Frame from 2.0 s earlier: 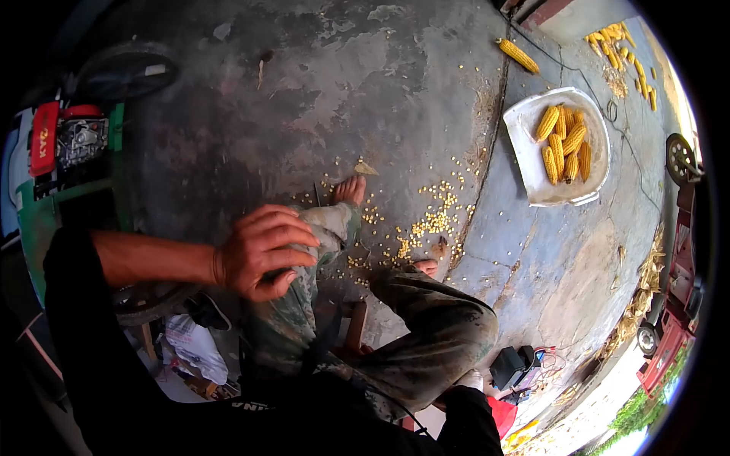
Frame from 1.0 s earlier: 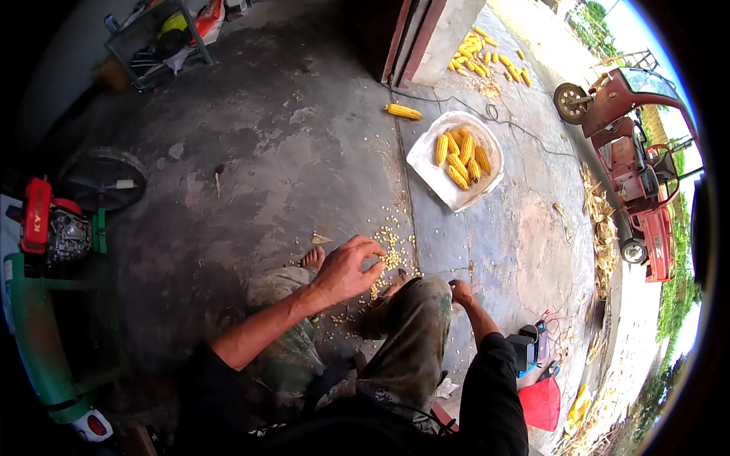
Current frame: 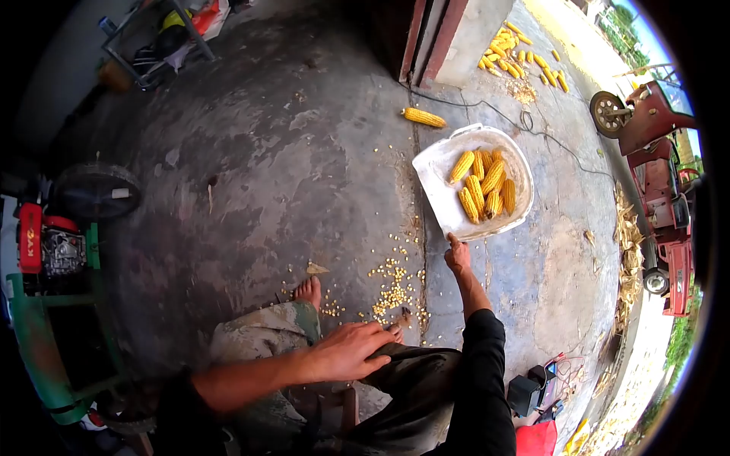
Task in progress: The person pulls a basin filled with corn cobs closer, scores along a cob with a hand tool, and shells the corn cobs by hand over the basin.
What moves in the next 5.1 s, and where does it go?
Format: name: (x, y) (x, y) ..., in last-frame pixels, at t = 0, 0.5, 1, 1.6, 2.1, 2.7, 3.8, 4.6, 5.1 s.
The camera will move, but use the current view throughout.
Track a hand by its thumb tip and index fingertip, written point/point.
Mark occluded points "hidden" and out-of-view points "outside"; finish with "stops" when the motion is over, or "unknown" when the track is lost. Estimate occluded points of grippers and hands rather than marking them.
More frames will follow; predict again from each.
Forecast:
white plastic basin: (474, 185) (395, 255) (367, 281) (363, 291) (352, 288) (362, 269) (356, 289) (345, 320) (344, 314)
black and yellow screwdriver: hidden hidden hidden hidden hidden hidden hidden (181, 414) (326, 380)
left hand: (390, 360)/(393, 338) (401, 345)/(403, 323) (321, 264)/(320, 243) (184, 387)/(181, 380) (258, 390)/(258, 388) (284, 377)/(280, 372) (246, 355)/(241, 352) (188, 420)/(187, 400) (336, 395)/(349, 385)
right hand: (453, 251)/(449, 235) (346, 318)/(344, 304) (341, 326)/(345, 319) (351, 341)/(354, 347) (351, 353)/(354, 356) (376, 333)/(378, 331) (376, 344)/(375, 336) (406, 309)/(417, 298) (348, 396)/(352, 390)

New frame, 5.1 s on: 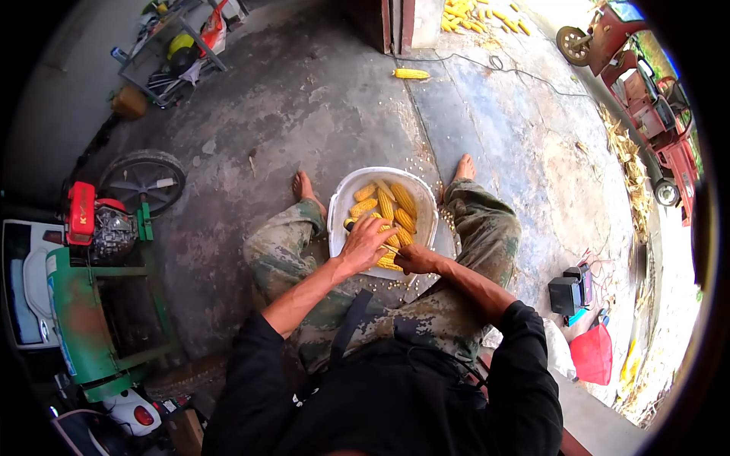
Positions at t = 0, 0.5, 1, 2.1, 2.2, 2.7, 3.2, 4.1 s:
black and yellow screwdriver: (374, 242) (439, 166) (444, 167) (411, 196) (406, 196) (391, 224) (432, 196) (440, 205)
left hand: (385, 247)/(393, 231) (384, 198)/(380, 187) (380, 189)/(376, 184) (515, 146)/(516, 133) (457, 165)/(455, 157) (389, 205)/(396, 218) (368, 207)/(369, 207) (363, 203)/(359, 190)
right hand: (396, 261)/(398, 261) (439, 181)/(426, 183) (447, 184)/(435, 187) (412, 216)/(410, 205) (413, 217)/(407, 205) (410, 207)/(397, 206) (442, 181)/(430, 192) (435, 191)/(430, 188)

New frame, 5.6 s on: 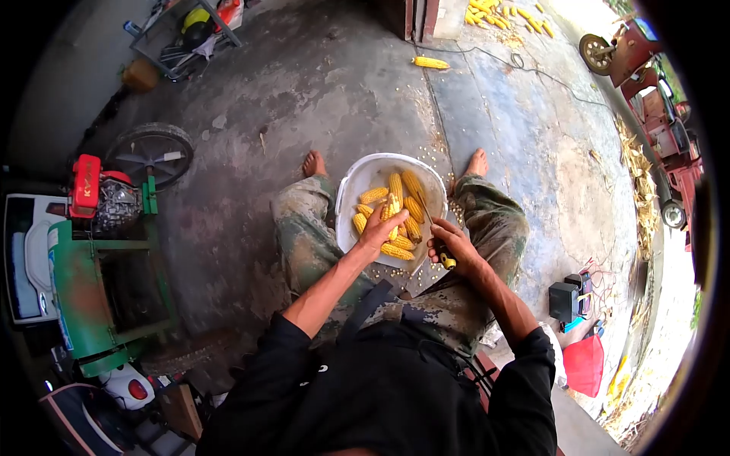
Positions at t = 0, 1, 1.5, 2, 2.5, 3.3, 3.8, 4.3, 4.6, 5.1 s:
black and yellow screwdriver: (437, 236) (413, 265) (411, 266) (410, 265) (406, 265) (395, 261) stops
yellow corn cob: (390, 212) (378, 215) (379, 215) (378, 215) (379, 214) (370, 215) stops
left hand: (403, 213)/(401, 207) (365, 201)/(380, 205) (364, 201)/(382, 205) (363, 202)/(381, 205) (367, 202)/(382, 206) (361, 204)/(372, 211) (363, 208)/(378, 212) (359, 205)/(377, 205) stops
right hand: (436, 228)/(433, 220) (418, 271)/(411, 259) (414, 272)/(409, 259) (412, 271)/(408, 259) (411, 267)/(405, 258) (393, 263)/(391, 252) stops

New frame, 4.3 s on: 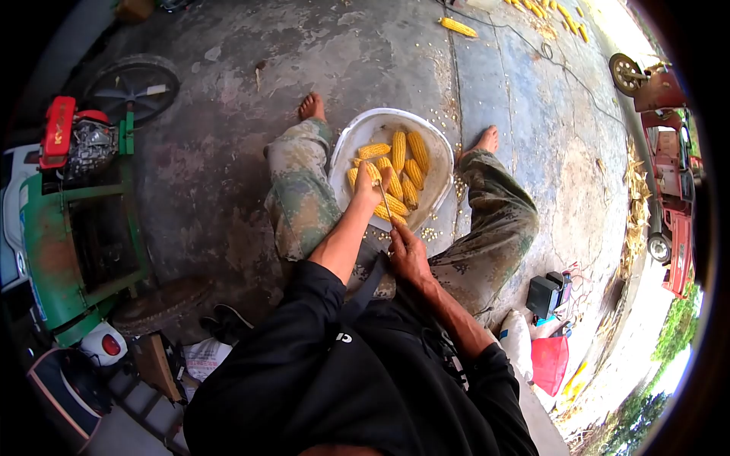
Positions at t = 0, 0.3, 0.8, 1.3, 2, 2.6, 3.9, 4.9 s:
right hand: (394, 234)/(393, 221) (393, 234)/(393, 222) (392, 233)/(391, 222) (390, 228)/(385, 218) (389, 224)/(386, 217) (381, 222)/(382, 211) (411, 221)/(400, 215) (393, 227)/(391, 219)

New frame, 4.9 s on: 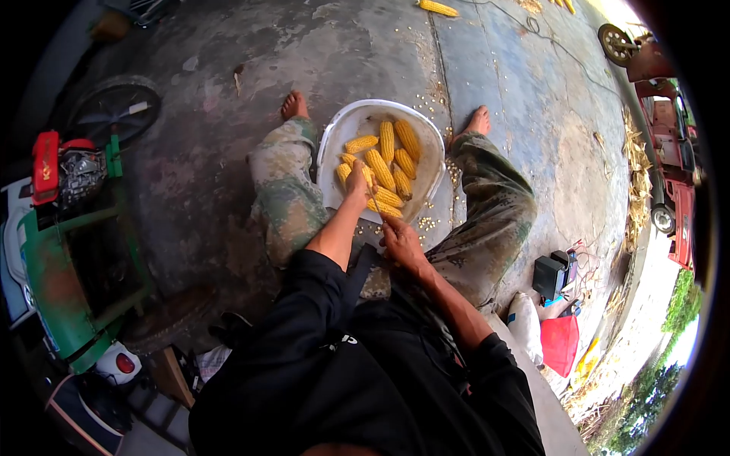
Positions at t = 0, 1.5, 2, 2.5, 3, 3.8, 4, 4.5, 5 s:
black and yellow screwdriver: (384, 225) (397, 218) (395, 225) (391, 223) (391, 223) (385, 219) (388, 208) (386, 180) (376, 160)
right hand: (384, 224)/(382, 215) (397, 222)/(392, 210) (398, 227)/(395, 220) (393, 228)/(394, 217) (392, 224)/(391, 215) (383, 217)/(380, 210) (387, 208)/(385, 205) (384, 182)/(387, 174) (372, 160)/(378, 167)

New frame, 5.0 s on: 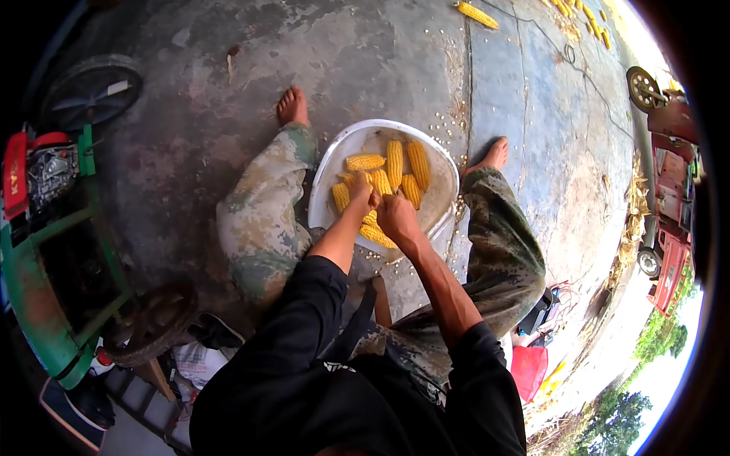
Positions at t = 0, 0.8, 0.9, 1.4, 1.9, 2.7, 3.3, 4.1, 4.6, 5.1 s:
black and yellow screwdriver: (384, 201) (389, 207) (388, 206) (406, 199) (414, 217) (425, 245) (418, 242) (419, 235) stops
yellow corn cob: (367, 185) (371, 186) (370, 185) (371, 191) (411, 200) (434, 198) (425, 194) (419, 202) (417, 196) (412, 195)
left hand: (359, 169)/(370, 185) (362, 170)/(377, 185) (362, 171)/(376, 186) (364, 178)/(376, 191) (409, 186)/(419, 198) (447, 207)/(448, 194) (443, 214)/(436, 191) (427, 209)/(429, 205) (431, 208)/(427, 201) (432, 212)/(423, 192)
right hand: (380, 201)/(384, 208) (393, 212)/(391, 204) (390, 208)/(389, 200) (404, 202)/(408, 195) (430, 197)/(424, 194) (461, 199)/(439, 191) (448, 201)/(428, 191) (433, 208)/(419, 197) (437, 195)/(419, 192) (432, 199)/(416, 189)

